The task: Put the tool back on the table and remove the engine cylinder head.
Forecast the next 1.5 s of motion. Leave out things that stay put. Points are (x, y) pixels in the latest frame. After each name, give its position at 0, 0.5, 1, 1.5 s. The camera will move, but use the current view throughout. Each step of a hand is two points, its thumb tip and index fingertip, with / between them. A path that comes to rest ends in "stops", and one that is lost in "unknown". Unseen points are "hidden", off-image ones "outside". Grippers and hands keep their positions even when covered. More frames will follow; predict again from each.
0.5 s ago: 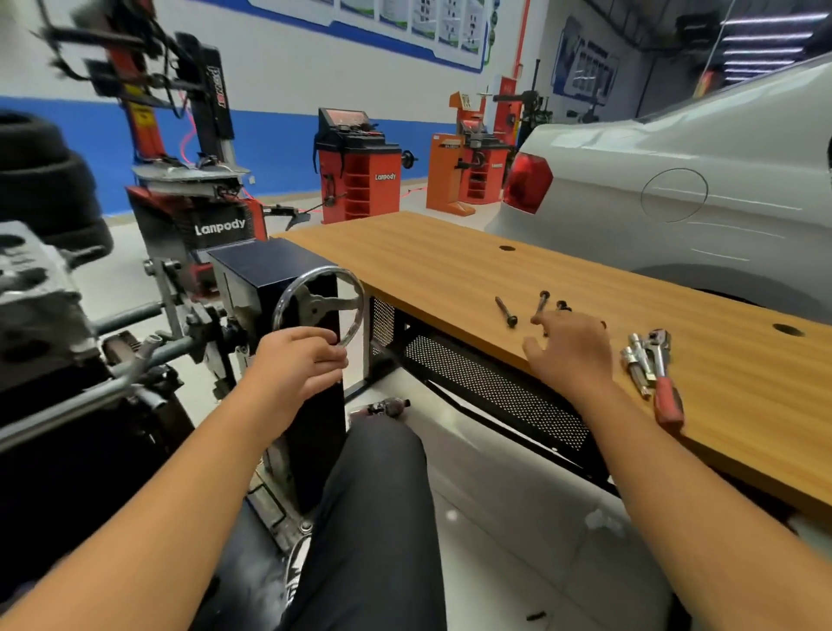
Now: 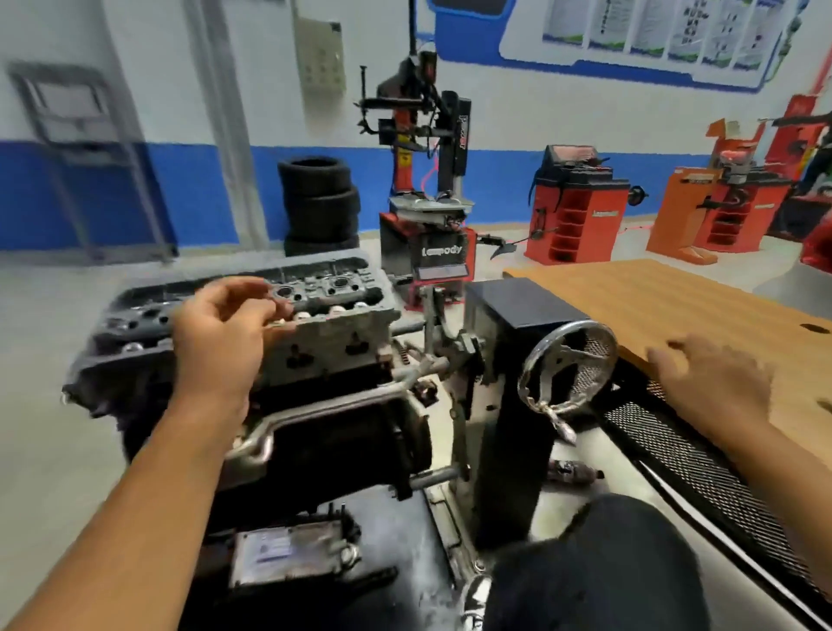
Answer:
silver engine cylinder head: (260, 323) (260, 323) (263, 316) (293, 304)
left hand: (267, 305)/(271, 291) (93, 375)/(94, 388) (142, 306)/(124, 357) (153, 315)/(118, 331)
right hand: (650, 344)/(668, 350) (402, 265)/(424, 287) (378, 287)/(378, 295) (425, 283)/(425, 291)

